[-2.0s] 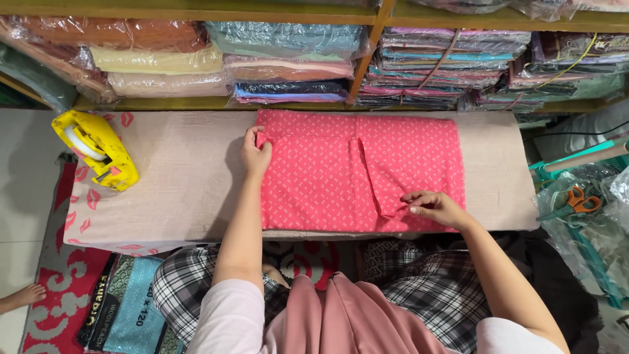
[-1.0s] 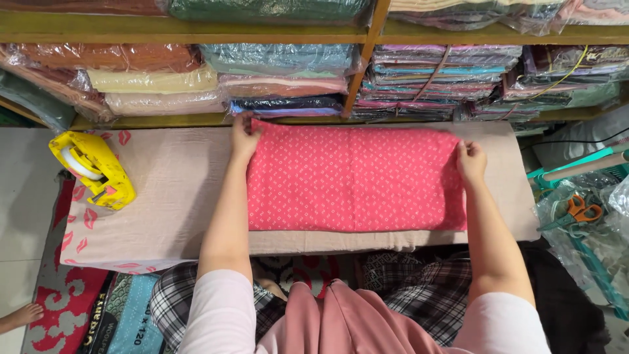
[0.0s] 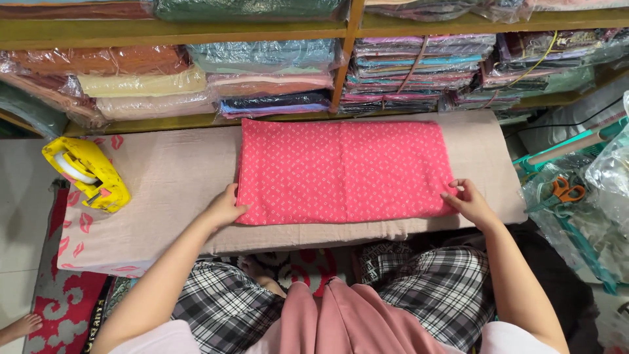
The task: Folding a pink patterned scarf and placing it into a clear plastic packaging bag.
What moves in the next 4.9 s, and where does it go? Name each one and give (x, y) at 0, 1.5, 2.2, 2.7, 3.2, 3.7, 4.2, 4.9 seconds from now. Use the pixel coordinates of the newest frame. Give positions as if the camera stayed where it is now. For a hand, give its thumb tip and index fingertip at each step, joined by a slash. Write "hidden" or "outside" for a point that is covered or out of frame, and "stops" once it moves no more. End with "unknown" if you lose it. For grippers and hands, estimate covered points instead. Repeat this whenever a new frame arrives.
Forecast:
pink patterned scarf: (345, 171) (353, 181) (299, 189) (291, 189) (292, 188) (292, 187) (292, 184) (300, 177)
left hand: (252, 206)/(240, 186) (247, 212)/(229, 181) (253, 175)/(255, 179) (254, 192)/(246, 169) (267, 202)/(244, 167) (260, 212)/(235, 172) (254, 211)/(236, 190) (256, 199)/(271, 177)
right hand: (443, 193)/(451, 184) (459, 183)/(458, 184) (271, 226)/(266, 203) (337, 192)/(333, 180) (345, 195)/(352, 178) (339, 211)/(346, 180) (340, 216)/(344, 180) (300, 220)/(284, 198)

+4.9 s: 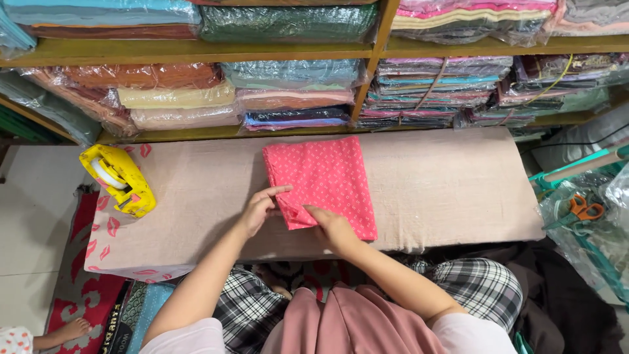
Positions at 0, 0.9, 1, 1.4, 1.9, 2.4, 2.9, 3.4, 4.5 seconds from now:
pink patterned scarf: (320, 187) (458, 217) (477, 213) (499, 187) (509, 189) stops
clear plastic bag with black header and navy-gold logo card: hidden outside outside outside outside outside outside (584, 196) (458, 173)
left hand: (277, 205)/(292, 185) (403, 165)/(404, 157) (425, 157)/(429, 150) (460, 137)/(478, 130) (504, 188)/(537, 161) (582, 235)/(623, 212) (559, 234)/(571, 198) (479, 194)/(476, 161) (424, 227)/(440, 211)
right hand: (318, 229)/(304, 206) (539, 201)/(533, 206) (557, 198)/(551, 203) (565, 184)/(566, 179) outside outside (548, 271)/(584, 257) (559, 287)/outside (531, 228)/(535, 226)

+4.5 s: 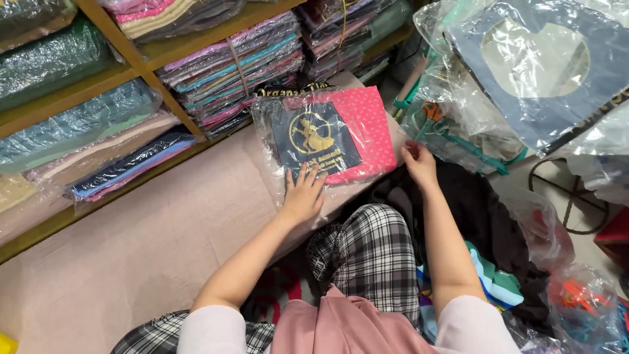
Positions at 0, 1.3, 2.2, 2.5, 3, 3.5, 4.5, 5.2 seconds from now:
pink patterned scarf: (349, 134) (357, 140) (373, 138) (428, 167) (411, 184) (406, 191) (390, 162) (377, 128)
clear plastic bag with black header and navy-gold logo card: (316, 136) (314, 128) (329, 135) (331, 130) (349, 119) (348, 118) (361, 128) (357, 127)
left hand: (321, 196)/(327, 174) (313, 164)/(309, 170) (326, 190)/(335, 175) (345, 191)/(334, 159) (367, 190)/(360, 151) (344, 167)/(356, 131) (346, 181)/(350, 153) (346, 188)/(341, 159)
right hand: (400, 147)/(404, 143) (352, 157)/(353, 144) (369, 129)/(374, 116) (405, 141)/(404, 137) (407, 163)/(408, 157) (401, 178)/(403, 170) (393, 162)/(395, 156) (391, 152)/(391, 134)

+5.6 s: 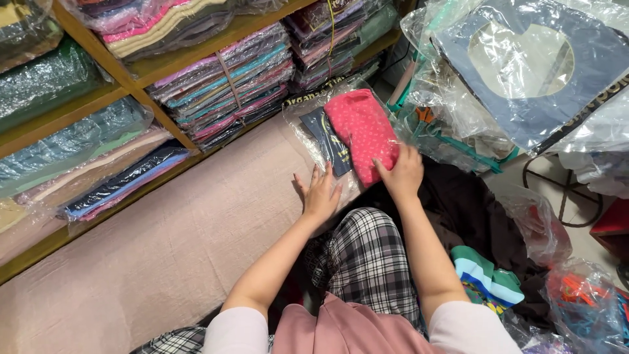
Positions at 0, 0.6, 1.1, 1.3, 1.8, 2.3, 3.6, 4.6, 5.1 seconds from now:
pink patterned scarf: (364, 134) (368, 136) (354, 142) (352, 144) (370, 136) (359, 141) (349, 138) (346, 138) (344, 133)
left hand: (341, 184)/(331, 161) (342, 194)/(330, 159) (336, 192)/(319, 158) (334, 197)/(315, 160) (330, 194)/(318, 160) (334, 190)/(336, 180) (326, 187)/(329, 179) stops
right hand: (375, 162)/(398, 145) (386, 162)/(403, 162) (347, 182)/(340, 180) (347, 182)/(341, 183) (359, 145)/(367, 140) (335, 157)/(319, 151) (310, 144)/(295, 134) (317, 128)/(326, 109) (327, 114)/(335, 94)

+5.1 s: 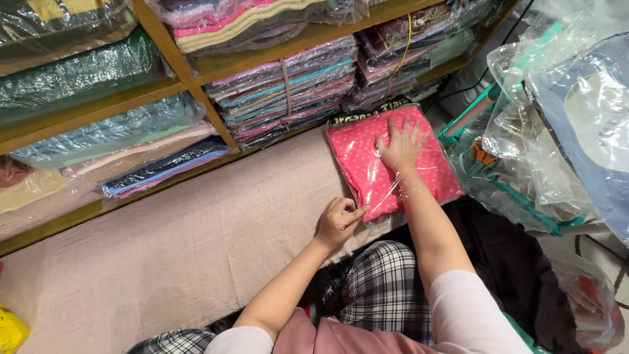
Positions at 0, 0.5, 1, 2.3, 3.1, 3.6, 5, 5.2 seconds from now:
pink patterned scarf: (393, 161) (394, 159) (393, 161) (393, 175) stops
clear plastic bag with black header and navy-gold logo card: (390, 158) (394, 157) (392, 160) (393, 173) stops
left hand: (362, 213)/(368, 208) (360, 208)/(364, 202) (361, 205)/(356, 189) (374, 239)/(361, 233) (370, 236)/(371, 237) (371, 236)/(375, 229) (371, 224)/(371, 219) (372, 223)/(372, 219)
right hand: (377, 137)/(389, 118) (349, 166)/(343, 149) (339, 147)/(342, 130) (393, 233)/(384, 224) (393, 234)/(387, 218) (399, 227)/(397, 221) (419, 234)/(428, 223) (421, 231)/(429, 223)

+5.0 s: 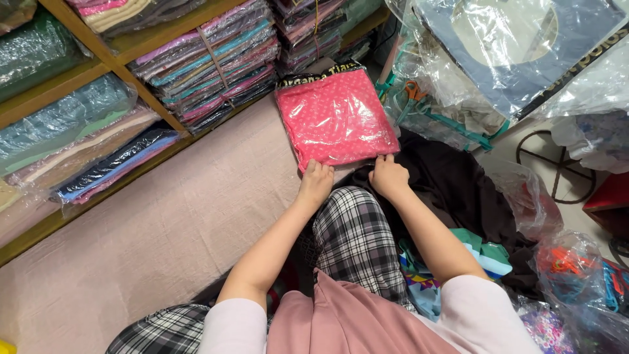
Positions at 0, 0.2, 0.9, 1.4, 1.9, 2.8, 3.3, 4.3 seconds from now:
pink patterned scarf: (336, 119) (337, 117) (338, 118) (337, 122) (338, 128) (331, 125) (329, 125) (321, 132)
clear plastic bag with black header and navy-gold logo card: (336, 117) (337, 117) (338, 118) (337, 121) (338, 127) (331, 122) (329, 122) (321, 129)
left hand: (330, 170)/(329, 166) (330, 169)/(329, 166) (336, 177)/(332, 165) (332, 178)/(333, 173) (333, 190)/(332, 189) (298, 170)/(294, 171) (319, 174)/(322, 169) (284, 186)/(282, 182)
right hand: (377, 171)/(383, 159) (376, 166)/(382, 157) (392, 151)/(413, 148) (396, 156)/(395, 157) (389, 187)/(405, 146) (385, 157)/(389, 156) (378, 157)/(397, 141) (370, 171)/(366, 160)

